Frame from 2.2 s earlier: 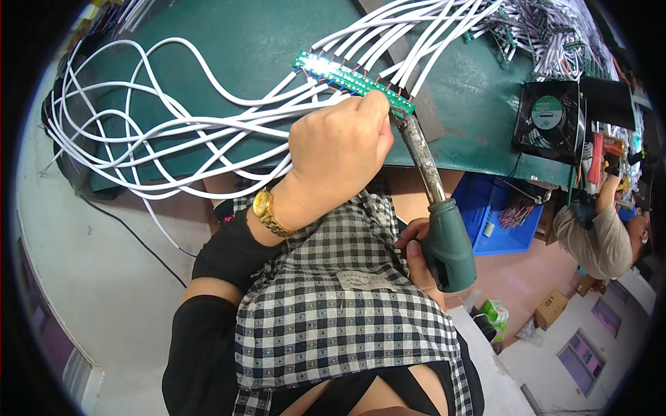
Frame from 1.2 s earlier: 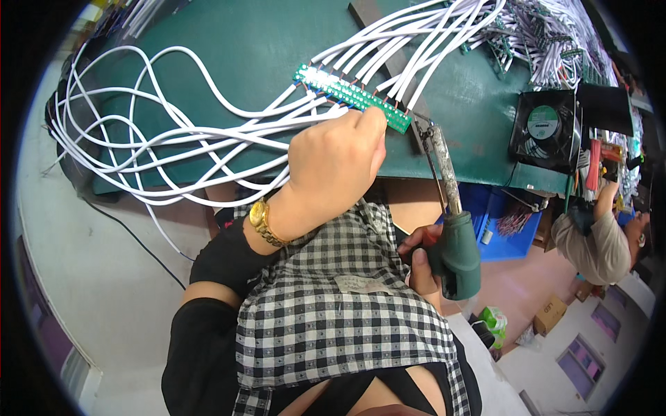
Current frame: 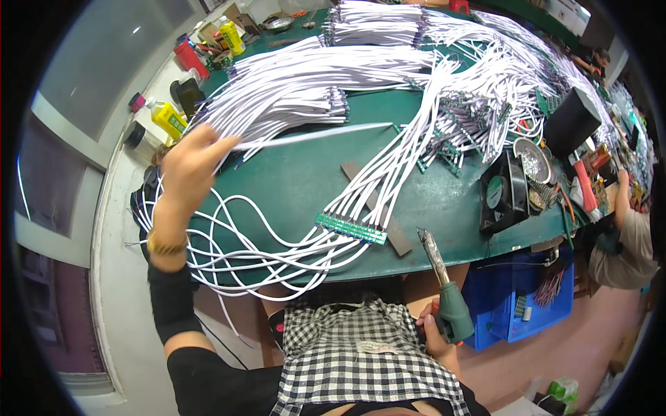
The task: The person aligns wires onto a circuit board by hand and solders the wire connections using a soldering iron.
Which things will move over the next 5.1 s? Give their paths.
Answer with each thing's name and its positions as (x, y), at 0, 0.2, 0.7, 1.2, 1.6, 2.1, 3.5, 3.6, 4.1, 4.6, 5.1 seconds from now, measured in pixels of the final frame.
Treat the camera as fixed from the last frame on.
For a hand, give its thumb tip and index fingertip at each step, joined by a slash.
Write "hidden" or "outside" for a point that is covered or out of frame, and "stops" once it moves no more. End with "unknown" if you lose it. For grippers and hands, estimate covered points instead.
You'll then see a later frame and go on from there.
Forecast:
green soldering gun: (451, 296) (454, 287) (454, 291) (446, 296) (446, 255) (443, 248) (438, 309) (435, 308) (433, 313) (433, 313) (438, 315)
single white wire: (286, 139) (243, 213) (265, 239) (353, 249) (364, 292) (372, 297) (308, 290) stops
left hand: (216, 152)/(233, 139) (180, 231)/(188, 223) (362, 180)/(363, 168) (376, 218)/(375, 216) (386, 295)/(380, 289) (391, 294)/(386, 291) (378, 248)/(373, 251) stops
right hand: (424, 317)/(429, 304) (427, 308)/(435, 295) (426, 312)/(435, 294) (420, 313)/(420, 307) (407, 298)/(422, 261) (405, 288)/(417, 258) (411, 334)/(414, 316) (410, 331)/(410, 325) (406, 333)/(408, 325) (410, 331)/(414, 322) (411, 336)/(414, 326)

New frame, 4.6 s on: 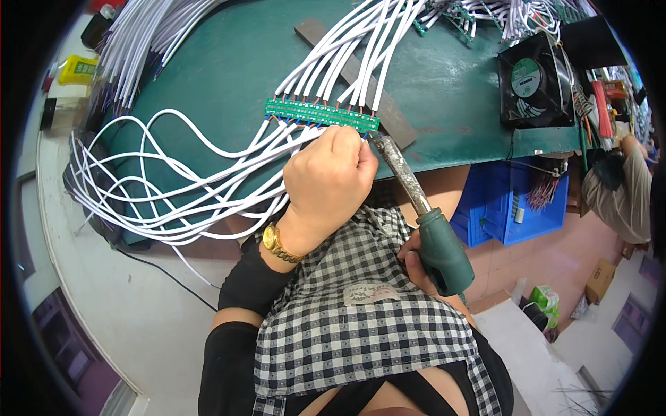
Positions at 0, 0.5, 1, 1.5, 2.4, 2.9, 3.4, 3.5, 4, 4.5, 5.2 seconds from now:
green soldering gun: (436, 230) (442, 230) (452, 238) (453, 232) (472, 207) (489, 213) (518, 211) (507, 205) (476, 150) (420, 89) (386, 104)
green circuit board with attached white wires: (323, 114) (323, 114) (323, 114) (323, 114) (323, 114) (331, 123) (252, 75) (257, 71) (266, 88) (259, 97) (243, 97)
single white wire: (264, 220) (261, 220) (262, 220) (261, 218) (250, 228) (279, 220) (228, 225) (241, 217) (258, 217) stops
left hand: (359, 145)/(351, 154) (358, 144)/(351, 152) (360, 142)/(351, 152) (358, 141)/(348, 151) (346, 187)/(348, 140) (267, 199)/(273, 166) (215, 134)/(218, 126) (222, 133)/(221, 111) (244, 61)/(250, 60) (242, 71)/(249, 74) (241, 75)/(247, 86)
right hand: (408, 252)/(412, 241) (408, 256)/(411, 244) (412, 257)/(417, 237) (416, 258)/(424, 232) (438, 239)/(444, 208) (450, 239)/(462, 210) (475, 234)/(488, 204) (465, 232)/(476, 201) (433, 196)/(438, 155) (381, 152)/(382, 111) (341, 160)/(351, 153)

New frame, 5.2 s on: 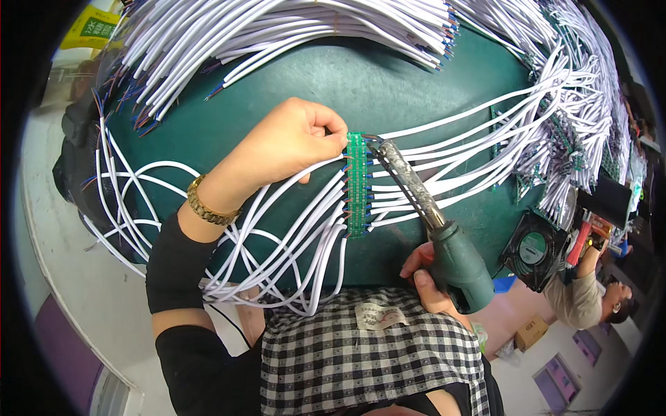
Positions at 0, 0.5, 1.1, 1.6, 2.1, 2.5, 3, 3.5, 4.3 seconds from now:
green soldering gun: (451, 244) (437, 235) (430, 244) (443, 242) (458, 233) (462, 228) (450, 227) (438, 230) (426, 238)
left hand: (346, 142)/(343, 148) (344, 142)/(344, 149) (340, 141)/(340, 148) (341, 139)/(340, 144) (326, 139)/(324, 124) (325, 157)/(325, 146) (326, 152)/(325, 146) (327, 151)/(325, 154) (327, 151)/(328, 159)
right hand: (410, 273)/(413, 260) (399, 271)/(408, 246) (392, 275)/(396, 267) (401, 270)/(404, 257) (420, 267)/(421, 240) (427, 269)/(428, 231) (421, 272)/(419, 234) (403, 270)/(402, 251) (391, 275)/(394, 269)

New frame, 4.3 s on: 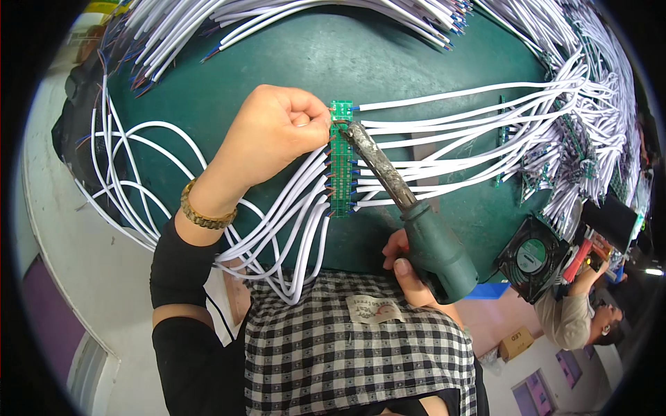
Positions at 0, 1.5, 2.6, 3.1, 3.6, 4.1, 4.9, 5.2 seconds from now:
green soldering gun: (426, 226) (460, 216) (453, 213) (452, 212) (453, 220) (454, 217) (441, 205) (449, 220)
left hand: (326, 121)/(327, 129) (314, 145)/(314, 128) (318, 145)/(314, 138) (313, 135)/(318, 128) (326, 141)/(343, 137) (328, 138)/(329, 134) (334, 145)/(333, 138) (333, 147)/(329, 132)
right hand: (385, 264)/(388, 256) (424, 259)/(430, 226) (419, 262)/(422, 221) (413, 260)/(420, 220) (408, 266)/(411, 249) (411, 263)/(423, 228) (401, 254)/(406, 221) (405, 263)/(412, 229)

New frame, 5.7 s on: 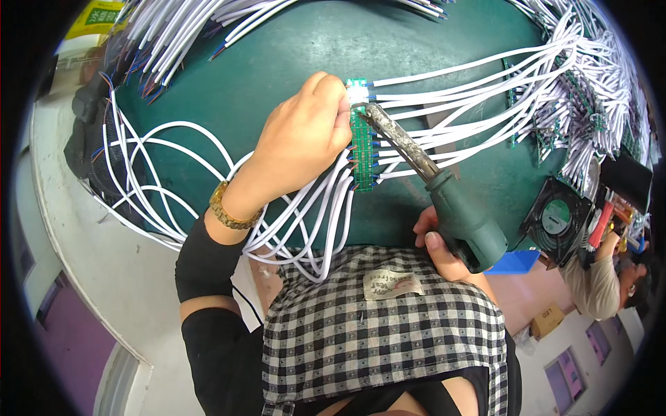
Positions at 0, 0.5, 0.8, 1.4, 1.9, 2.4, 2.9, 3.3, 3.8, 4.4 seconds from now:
green soldering gun: (451, 194) (450, 192) (452, 195) (453, 189) (481, 188) (477, 196) (491, 201) (483, 200) (478, 197) (447, 199)
right hand: (420, 235)/(419, 226) (420, 236)/(419, 223) (424, 240)/(422, 218) (429, 239)/(425, 216) (453, 242)/(449, 197) (447, 248)/(448, 203) (463, 245)/(462, 211) (453, 244)/(456, 212) (446, 243)/(452, 209) (422, 241)/(419, 227)

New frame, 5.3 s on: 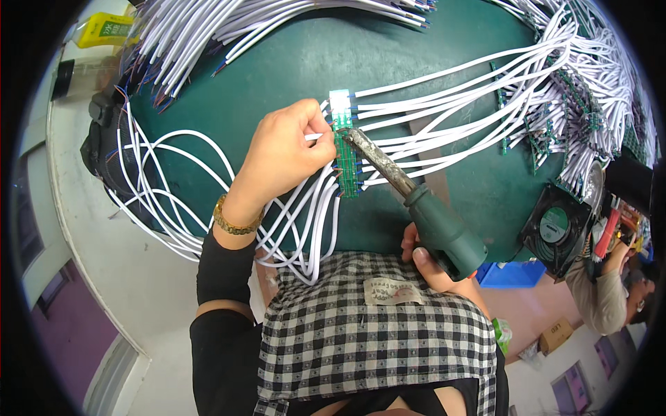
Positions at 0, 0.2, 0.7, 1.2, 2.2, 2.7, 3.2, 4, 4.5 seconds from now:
green soldering gun: (429, 207) (427, 206) (467, 205) (459, 202) (450, 198) (444, 211) (437, 212) (429, 214) (427, 215)
left hand: (323, 137)/(313, 136) (321, 137)/(311, 136) (326, 135)/(314, 135) (318, 136)/(313, 124) (332, 131)/(329, 130) (338, 141)/(339, 140) (338, 146)/(332, 146) stops
right hand: (407, 253)/(407, 243) (406, 253)/(407, 246) (435, 255)/(435, 213) (433, 258)/(434, 215) (426, 248)/(424, 215) (421, 257)/(419, 219) (414, 257)/(414, 226) (407, 256)/(407, 245) (403, 260)/(405, 231)

